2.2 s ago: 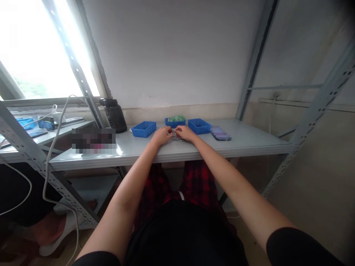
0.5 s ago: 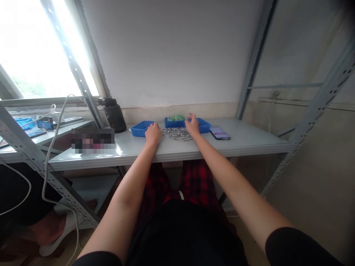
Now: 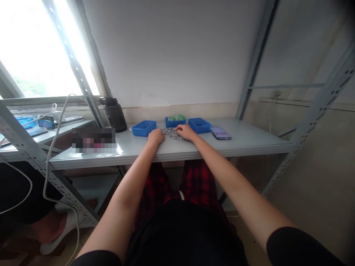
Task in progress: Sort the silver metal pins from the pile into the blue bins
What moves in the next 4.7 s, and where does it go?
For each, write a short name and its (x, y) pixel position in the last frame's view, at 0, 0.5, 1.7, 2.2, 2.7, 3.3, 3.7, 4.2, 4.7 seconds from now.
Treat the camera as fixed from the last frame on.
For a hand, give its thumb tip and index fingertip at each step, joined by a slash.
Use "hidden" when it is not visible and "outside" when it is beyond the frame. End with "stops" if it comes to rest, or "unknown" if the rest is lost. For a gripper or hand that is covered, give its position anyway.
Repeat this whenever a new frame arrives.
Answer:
left hand: (162, 135)/(163, 136) (163, 128)/(164, 130) (176, 137)/(173, 132) (175, 136)/(172, 133) (177, 132)/(176, 129) (177, 131)/(176, 131) (174, 139)/(176, 131) stops
right hand: (178, 131)/(175, 132) (175, 131)/(174, 132) (172, 130)/(174, 127) (176, 127)/(176, 127) (184, 118)/(180, 117) (174, 123)/(170, 124) (177, 143)/(171, 130) (177, 145)/(176, 129) (177, 137)/(172, 132)

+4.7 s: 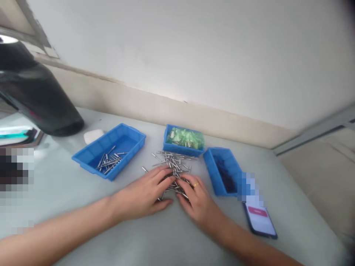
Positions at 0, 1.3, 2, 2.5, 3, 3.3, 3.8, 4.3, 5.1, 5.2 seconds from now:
blue bin with silver pins: (110, 151) hidden (61, 259) outside outside (247, 190) (245, 156) (222, 153) (222, 173) (220, 176)
blue bin with black parts: (224, 171) (226, 169) (188, 162) (106, 159) (105, 160) (105, 160) (105, 160) (105, 160) (110, 154) (109, 154)
right hand: (180, 195)/(173, 180) (234, 192)/(226, 191) (196, 219)/(188, 212) (86, 188)/(90, 187) unknown

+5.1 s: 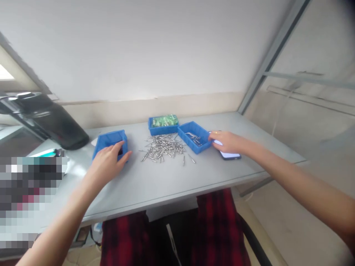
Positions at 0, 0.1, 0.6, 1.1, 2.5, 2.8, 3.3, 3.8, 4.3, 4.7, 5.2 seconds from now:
blue bin with black parts: (111, 145) (110, 145) (132, 140) (132, 142) (133, 146) stops
silver metal pin: hidden hidden hidden hidden hidden hidden hidden (172, 158) (170, 163) stops
left hand: (127, 151)/(124, 143) (128, 152)/(126, 144) (145, 151)/(147, 145) (146, 151)/(147, 145) (162, 162)/(163, 161) (163, 163)/(163, 162) (169, 162)/(168, 159) (172, 166)/(168, 162) (170, 165)/(171, 166) (170, 165)/(172, 164) (167, 162)/(169, 164)
right hand: (213, 143)/(209, 144) (212, 145)/(208, 145) (209, 149)/(205, 148) (209, 146)/(202, 143) (169, 158)/(168, 158) (169, 159)/(169, 160) (175, 160)/(174, 161) (173, 158)/(176, 155) (173, 167)/(175, 166) (173, 166)/(173, 169) (171, 169)/(169, 167)

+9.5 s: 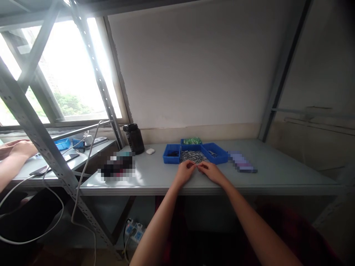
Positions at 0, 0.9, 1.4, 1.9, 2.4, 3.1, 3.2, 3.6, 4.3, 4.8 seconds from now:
right hand: (198, 167)/(199, 170) (199, 165)/(198, 166) (199, 166)/(199, 168) (199, 166)/(198, 167) (198, 168)/(198, 170) (199, 166)/(197, 163) (199, 165)/(197, 162) (199, 164)/(199, 166) (197, 167)/(196, 172) (198, 165)/(197, 166)

